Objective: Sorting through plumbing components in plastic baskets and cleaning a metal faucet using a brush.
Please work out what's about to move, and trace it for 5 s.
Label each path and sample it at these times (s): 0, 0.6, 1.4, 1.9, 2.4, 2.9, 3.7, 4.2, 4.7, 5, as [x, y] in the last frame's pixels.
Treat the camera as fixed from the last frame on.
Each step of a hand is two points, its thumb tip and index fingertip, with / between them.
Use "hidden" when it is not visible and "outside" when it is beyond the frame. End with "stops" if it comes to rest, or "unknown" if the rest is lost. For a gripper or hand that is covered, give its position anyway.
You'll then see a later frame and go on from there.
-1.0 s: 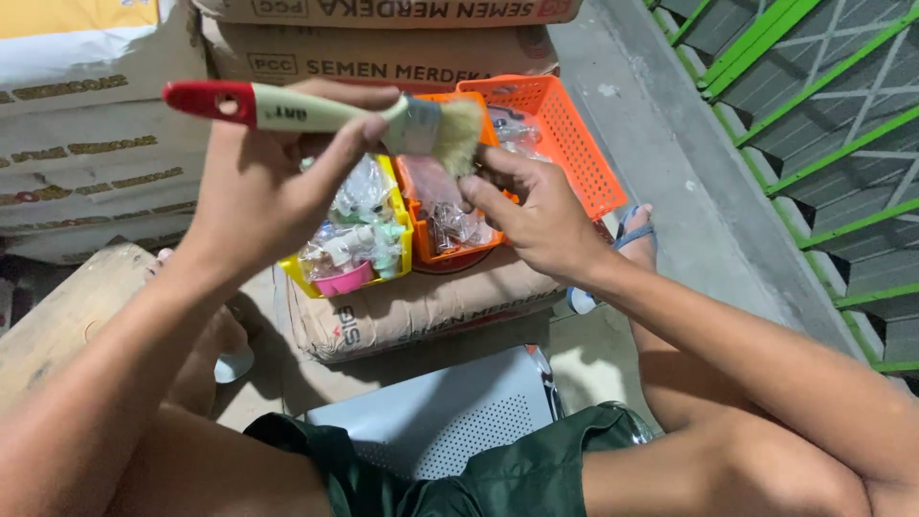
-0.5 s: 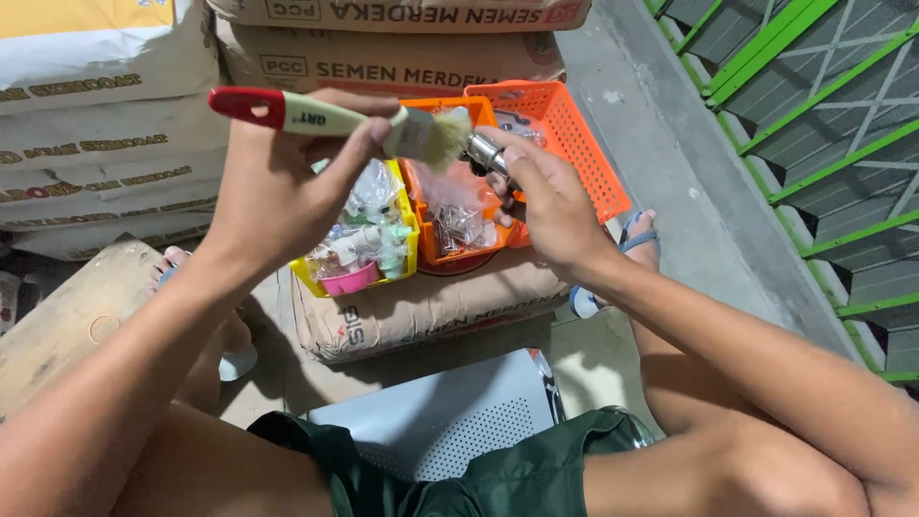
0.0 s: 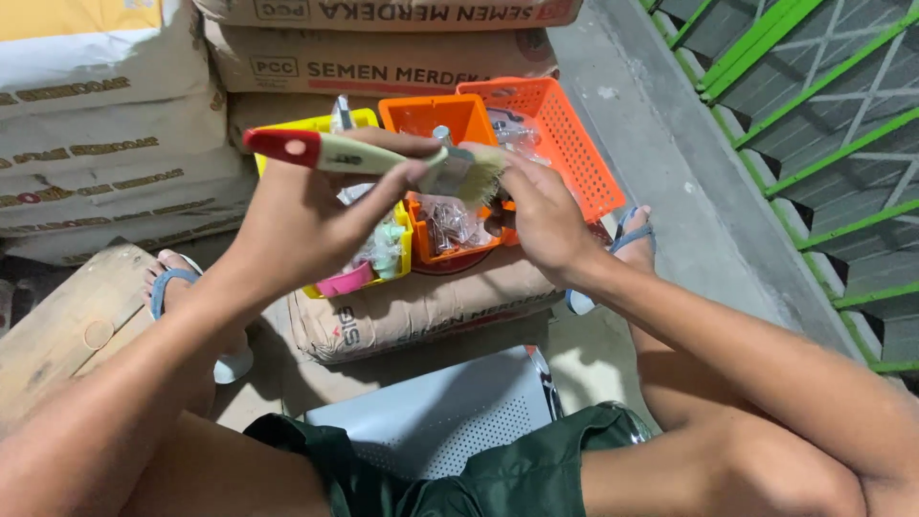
paintbrush with red-tipped cream handle: [373, 158] [335, 130] [267, 108] [275, 127] [257, 108] [285, 119] [281, 113] [301, 122] [356, 203] [354, 202]
metal faucet with black lever: [492, 194] [473, 183] [457, 175] [456, 165] [469, 141] [483, 147] [493, 167] [497, 146] [519, 155] [487, 180]
left hand: [412, 169]/[428, 146] [392, 147]/[406, 134] [336, 115]/[356, 94] [336, 133]/[357, 111] [330, 114]/[341, 94] [365, 134]/[383, 114] [359, 118]/[371, 96] [305, 138]/[333, 114] [345, 257]/[375, 183] [335, 231]/[370, 176]
right hand: [499, 169]/[462, 149] [488, 172]/[462, 156] [463, 185]/[450, 140] [478, 176]/[455, 138] [490, 158]/[472, 124] [496, 151]/[474, 117] [470, 169]/[484, 162] [492, 147]/[497, 137] [510, 167]/[504, 149] [479, 193]/[461, 167]

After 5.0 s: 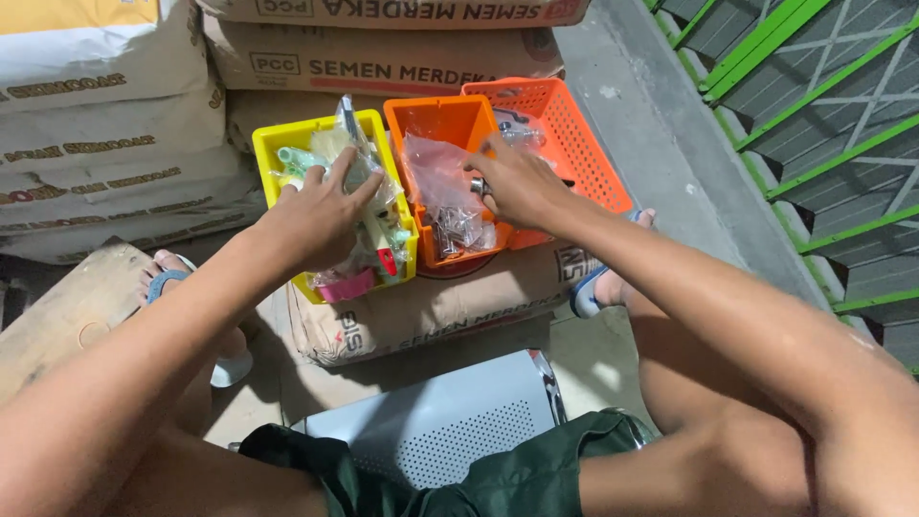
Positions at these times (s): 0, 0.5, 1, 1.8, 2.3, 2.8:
metal faucet with black lever: [495, 184] [474, 173] [492, 146] [533, 120] [511, 130] [475, 157]
empty clear plastic bag: [438, 172] [426, 168] hidden [405, 146] hidden hidden
left hand: [340, 235]/[376, 178] [361, 229]/[380, 173] [452, 197]/[430, 160] [390, 141]/[377, 186] [414, 147]/[421, 194] [460, 186]/[434, 200]
right hand: [487, 197]/[469, 170] [467, 185]/[458, 176] [456, 143]/[445, 124] [541, 77]/[513, 127] [507, 103]/[491, 99] [476, 142]/[465, 133]

